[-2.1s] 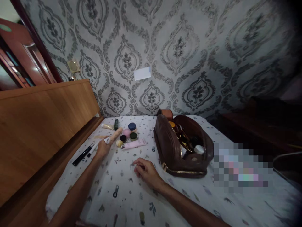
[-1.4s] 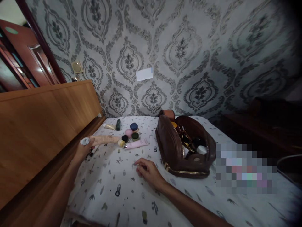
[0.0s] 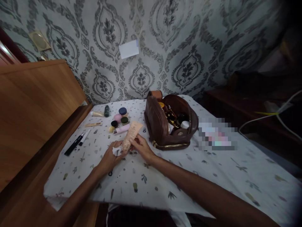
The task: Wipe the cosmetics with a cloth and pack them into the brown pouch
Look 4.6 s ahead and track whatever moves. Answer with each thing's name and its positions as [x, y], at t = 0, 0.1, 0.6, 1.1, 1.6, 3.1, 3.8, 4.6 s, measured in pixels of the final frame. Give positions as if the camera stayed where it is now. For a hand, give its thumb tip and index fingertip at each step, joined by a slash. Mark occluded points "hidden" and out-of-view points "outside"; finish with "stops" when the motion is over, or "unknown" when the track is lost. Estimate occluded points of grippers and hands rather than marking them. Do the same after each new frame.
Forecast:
peach cosmetic tube: [131, 136] [130, 136] [131, 137] [130, 135] [135, 131] [120, 156] [113, 153] [114, 153]
small white cloth: [117, 151] [117, 154] [115, 155] [120, 152] [132, 141] [107, 150] [105, 150] [103, 150]
left hand: [127, 149]/[127, 143] [125, 152]/[125, 147] [123, 154]/[121, 145] [127, 150]/[124, 135] [135, 138]/[132, 121] [111, 147]/[110, 140] [127, 159]/[132, 156] [104, 146]/[106, 147]
right hand: [129, 139]/[128, 137] [129, 139]/[128, 136] [135, 133]/[129, 135] [136, 133]/[128, 134] [135, 135]/[128, 137] [125, 162]/[118, 149] [129, 161]/[129, 158] [128, 162]/[127, 157]

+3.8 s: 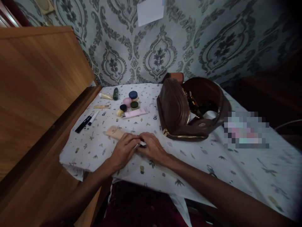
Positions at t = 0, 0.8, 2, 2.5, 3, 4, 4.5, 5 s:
peach cosmetic tube: [121, 136] [122, 137] [128, 139] [122, 137] [123, 135] [119, 140] [116, 138] [120, 141]
small white cloth: [113, 133] [111, 132] [126, 134] [109, 129] [109, 130] [107, 134] stops
left hand: [136, 144]/[141, 141] [112, 128]/[114, 130] [125, 131]/[125, 134] [110, 126]/[112, 129] [109, 125]/[111, 128] [107, 131]/[109, 131] [136, 139]/[140, 134] [106, 132]/[108, 129]
right hand: [136, 146]/[137, 143] [136, 146]/[135, 142] [137, 145]/[136, 140] [137, 144]/[135, 139] [138, 144]/[134, 137] [135, 147]/[132, 142] [136, 145]/[136, 142] [133, 147]/[133, 142]

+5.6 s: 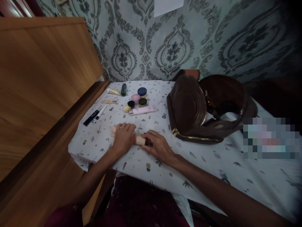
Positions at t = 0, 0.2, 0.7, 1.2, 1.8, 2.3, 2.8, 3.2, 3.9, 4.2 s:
peach cosmetic tube: [137, 139] [130, 137] [130, 137] [135, 140] [124, 139] [131, 141] [137, 139] [150, 126] [144, 139] [139, 139]
small white cloth: [115, 128] [116, 128] [113, 127] hidden hidden hidden hidden hidden [143, 124] [141, 125]
left hand: [131, 132]/[135, 130] [117, 127]/[120, 125] [114, 124]/[117, 122] [128, 133]/[130, 132] [153, 139]/[154, 133] [128, 146]/[124, 138] [137, 146]/[130, 142] [148, 124]/[146, 128] [149, 119]/[144, 124] [150, 117]/[145, 127]
right hand: [141, 144]/[141, 139] [141, 145]/[140, 138] [142, 143]/[140, 136] [143, 146]/[139, 134] [146, 144]/[142, 142] [141, 146]/[139, 137] [142, 142]/[142, 131] [142, 150]/[141, 124] [143, 152]/[140, 137] [142, 156]/[136, 142]

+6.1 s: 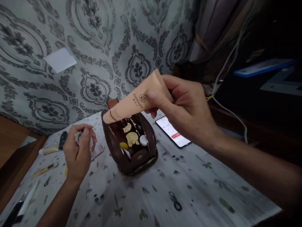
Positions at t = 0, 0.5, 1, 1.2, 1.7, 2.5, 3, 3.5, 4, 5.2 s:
peach cosmetic tube: [136, 101] [116, 119] [115, 127] [116, 127] [113, 125] [115, 128] [115, 126] [116, 126] [117, 131] [119, 129]
small white cloth: hidden [92, 159] [100, 162] [102, 161] stops
right hand: [143, 92]/[146, 102] [115, 114]/[118, 117] [113, 125]/[117, 129] [111, 124]/[117, 129] [114, 125]/[117, 127] [114, 130]/[121, 131] [115, 133]/[121, 129] [114, 124]/[120, 128] [115, 127]/[115, 129] [114, 125]/[116, 128]

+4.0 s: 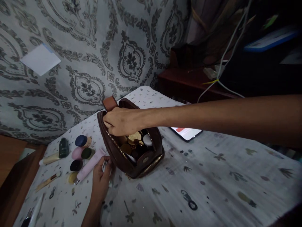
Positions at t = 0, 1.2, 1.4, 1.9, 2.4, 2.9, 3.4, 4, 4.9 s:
peach cosmetic tube: [117, 135] [118, 132] [119, 133] [119, 133] [120, 133] [120, 134] [118, 130] [118, 125] [118, 125]
small white cloth: [105, 167] [105, 167] [105, 167] [105, 167] [105, 167] [104, 166] [104, 167] [98, 167] [63, 176]
left hand: [111, 160]/[113, 163] [112, 159]/[113, 163] [111, 159]/[113, 164] [112, 159]/[113, 163] [111, 159]/[113, 163] [112, 159]/[113, 163] [112, 159]/[113, 163] [104, 160]/[107, 163] [67, 148]/[64, 153]

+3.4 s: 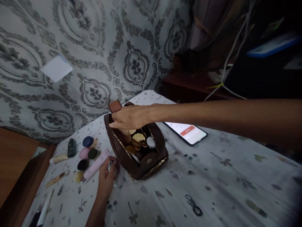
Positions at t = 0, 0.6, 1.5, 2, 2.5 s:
small white cloth: [110, 166] [104, 166] [72, 173] [55, 177] [70, 222]
dark green bottle: [72, 148] [72, 148] [73, 145] [68, 159] [97, 211]
left hand: [117, 159]/[118, 164] [110, 160]/[112, 163] [76, 148]/[72, 153] [65, 172]/[68, 168] [78, 226]/[83, 200]
right hand: [108, 120]/[121, 124] [113, 180]/[135, 186] [110, 213]/[111, 223] [104, 207]/[105, 208] [97, 220]/[103, 206]

